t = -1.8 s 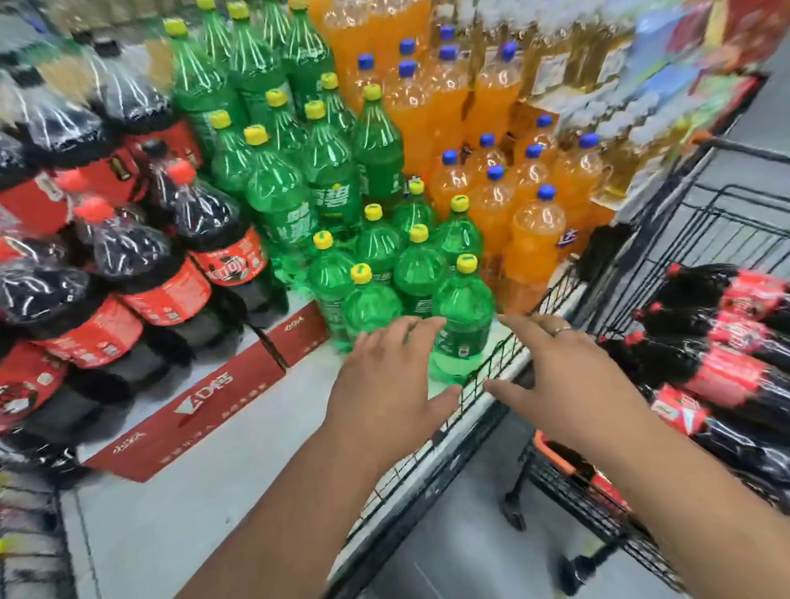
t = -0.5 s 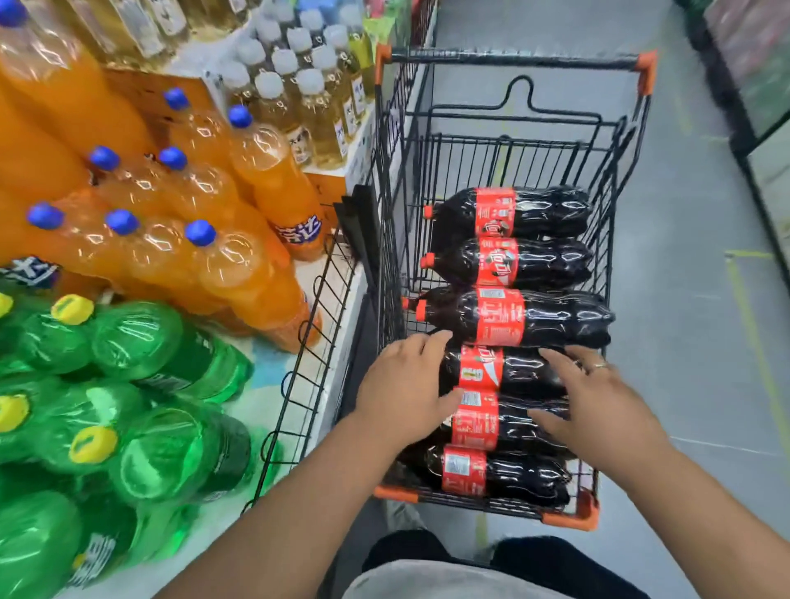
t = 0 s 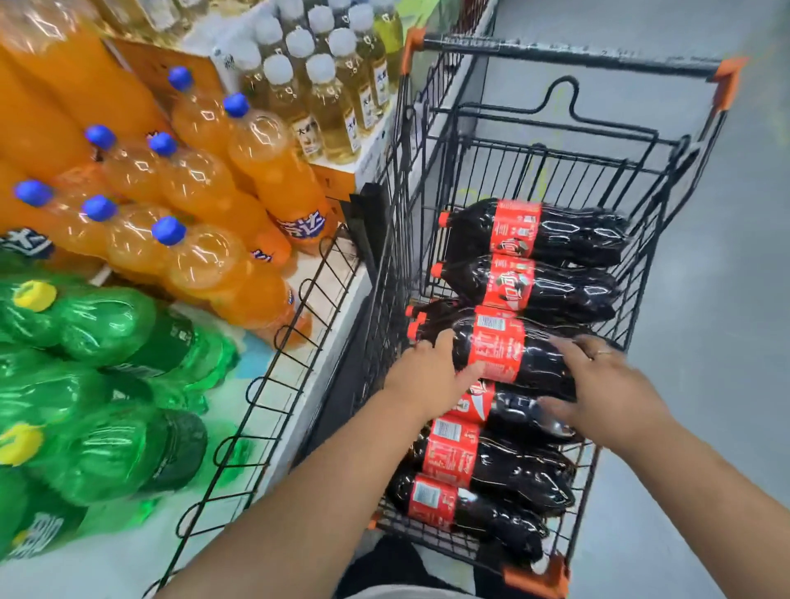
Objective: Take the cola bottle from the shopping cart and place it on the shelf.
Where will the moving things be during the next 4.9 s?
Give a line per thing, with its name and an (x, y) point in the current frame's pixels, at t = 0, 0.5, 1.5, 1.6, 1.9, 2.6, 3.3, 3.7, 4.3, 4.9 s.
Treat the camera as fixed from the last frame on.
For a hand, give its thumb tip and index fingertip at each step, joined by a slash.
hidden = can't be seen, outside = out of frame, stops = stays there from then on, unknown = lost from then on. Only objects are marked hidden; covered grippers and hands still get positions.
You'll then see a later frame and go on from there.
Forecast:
large cola bottle with red label: (516, 351) (507, 352) (517, 352) (516, 352) (514, 356) (453, 480) outside outside outside outside
left hand: (482, 363)/(447, 332) (481, 329)/(442, 321) (481, 328)/(445, 316) (482, 326)/(445, 314) (487, 315)/(429, 311) (423, 452)/(376, 435) outside unknown
right hand: (532, 396)/(551, 331) (528, 392)/(521, 314) (527, 388)/(513, 306) (527, 389)/(513, 306) (527, 401)/(518, 314) (474, 590)/(464, 439) outside outside outside outside

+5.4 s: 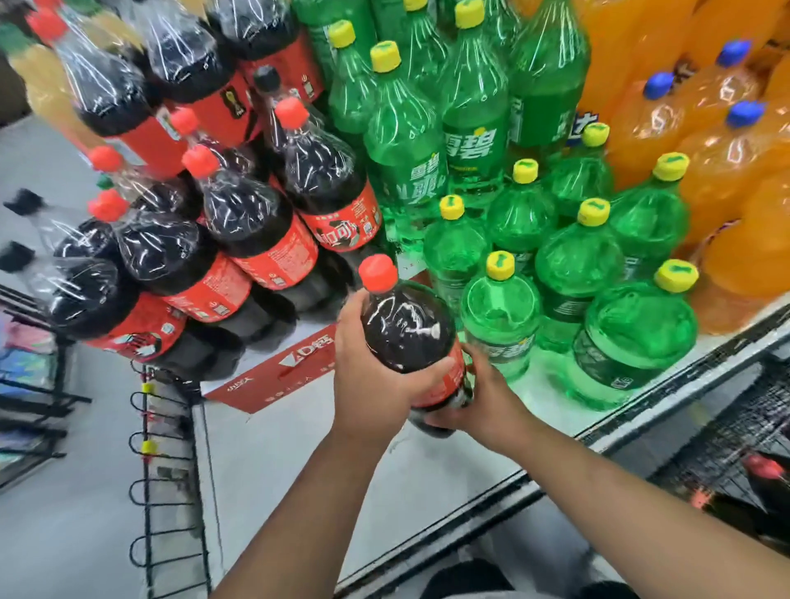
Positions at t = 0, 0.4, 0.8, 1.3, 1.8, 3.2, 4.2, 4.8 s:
large cola bottle with red label: (420, 356) (418, 339) (420, 330) (417, 313) (411, 302) (409, 304) (409, 304) hidden
left hand: (455, 358)/(383, 286) (446, 351)/(395, 287) (443, 350)/(396, 290) (439, 335)/(390, 275) (431, 323)/(383, 264) (485, 391)/(487, 326) outside outside
right hand: (414, 421)/(451, 345) (412, 400)/(445, 356) (407, 380)/(431, 347) (417, 352)/(430, 331) (410, 346)/(433, 322) (510, 426)/(528, 335) outside outside

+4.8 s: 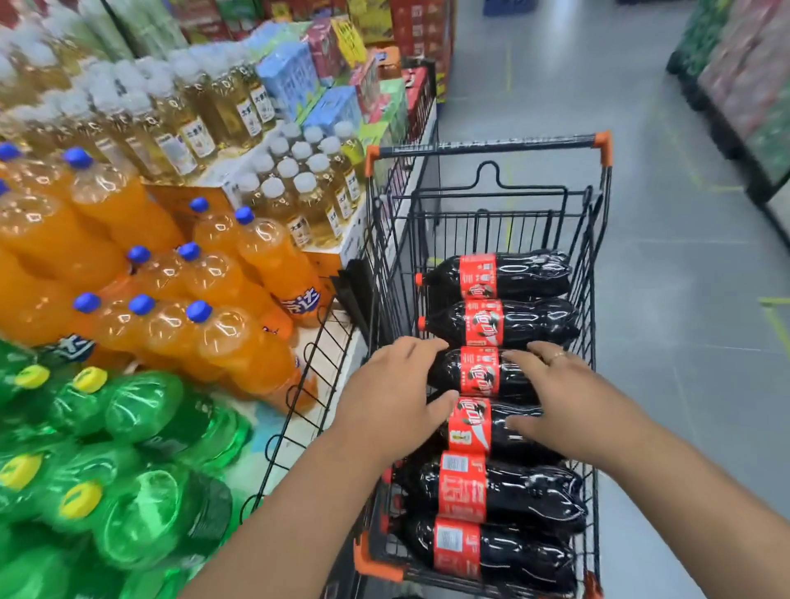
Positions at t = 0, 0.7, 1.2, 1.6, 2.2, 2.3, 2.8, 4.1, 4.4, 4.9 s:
large cola bottle with red label: (496, 275) (496, 275) (494, 275) (490, 278) (488, 279) (489, 278) (474, 272) (435, 296) (397, 323) (311, 443)
left hand: (458, 378)/(447, 325) (446, 286)/(443, 254) (472, 279)/(459, 250) (476, 280)/(455, 257) (446, 259)/(415, 271) (443, 259)/(425, 273) (437, 257)/(428, 266) (429, 253)/(418, 255) (383, 278)/(368, 270) (272, 390)/(244, 354)
right hand: (497, 413)/(503, 340) (469, 305)/(492, 269) (482, 295)/(494, 254) (486, 299)/(489, 250) (482, 296)/(489, 253) (482, 296)/(488, 254) (467, 290)/(470, 251) (419, 310)/(432, 289) (382, 350)/(395, 318) (295, 499)/(314, 421)

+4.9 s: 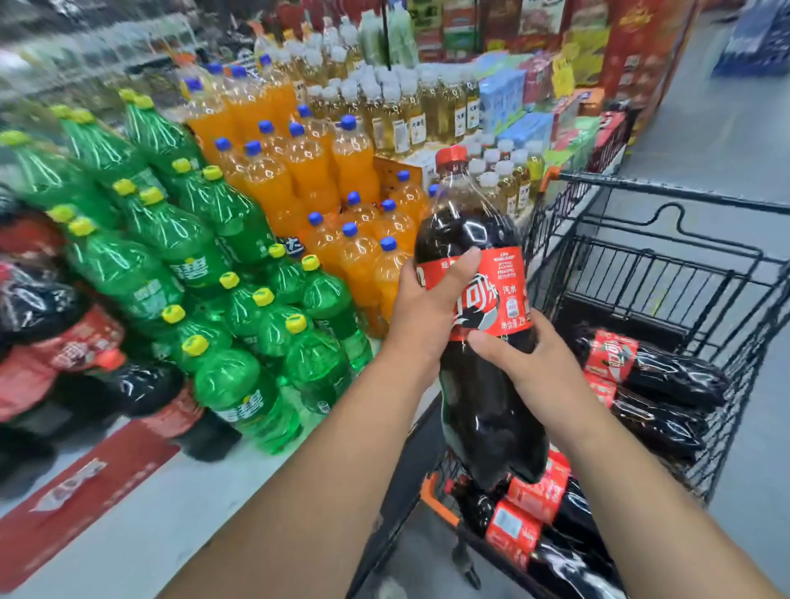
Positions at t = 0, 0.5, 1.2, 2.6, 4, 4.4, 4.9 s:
large cola bottle with red label: (479, 321) (370, 386) (189, 408) (185, 435) (203, 436) (203, 436) (192, 438)
left hand: (487, 261)/(455, 251) (356, 330)/(333, 316) (186, 400)/(169, 360) (193, 453)/(163, 406) (197, 463)/(173, 432) (198, 466)/(170, 435) (194, 478)/(161, 431)
right hand: (466, 341)/(486, 309) (349, 417)/(366, 364) (173, 479)/(218, 399) (193, 500)/(222, 425) (200, 488)/(237, 446) (189, 490)/(237, 448) (205, 493)/(241, 440)

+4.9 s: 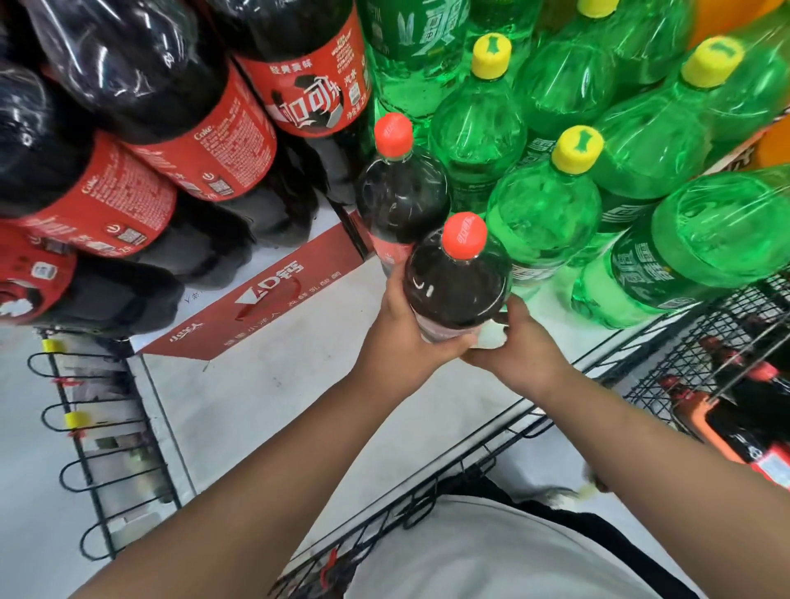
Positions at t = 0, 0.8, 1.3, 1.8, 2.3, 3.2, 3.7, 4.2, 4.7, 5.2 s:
large cola bottle with red label: (454, 284) (427, 271) stops
left hand: (468, 344)/(419, 265) (653, 460)/(618, 343) outside outside outside outside outside outside outside outside
right hand: (462, 355)/(493, 294) (690, 440)/(716, 323) outside outside outside outside outside outside outside outside

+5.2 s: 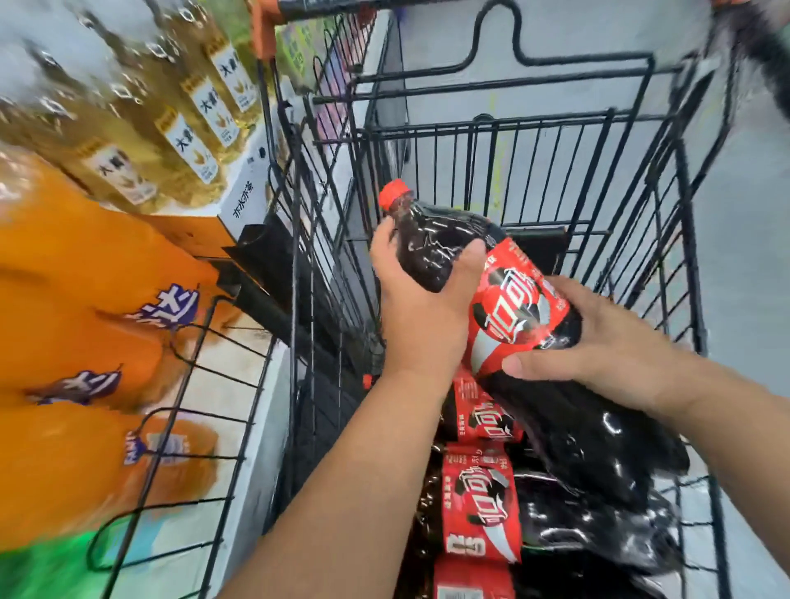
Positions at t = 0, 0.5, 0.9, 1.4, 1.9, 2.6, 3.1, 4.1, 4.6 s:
large cola bottle with red label: (531, 333) (483, 515) outside hidden hidden hidden hidden hidden hidden
left hand: (485, 248)/(395, 219) (449, 383)/(373, 330) outside unknown
right hand: (497, 392)/(510, 294) outside/(479, 442) unknown

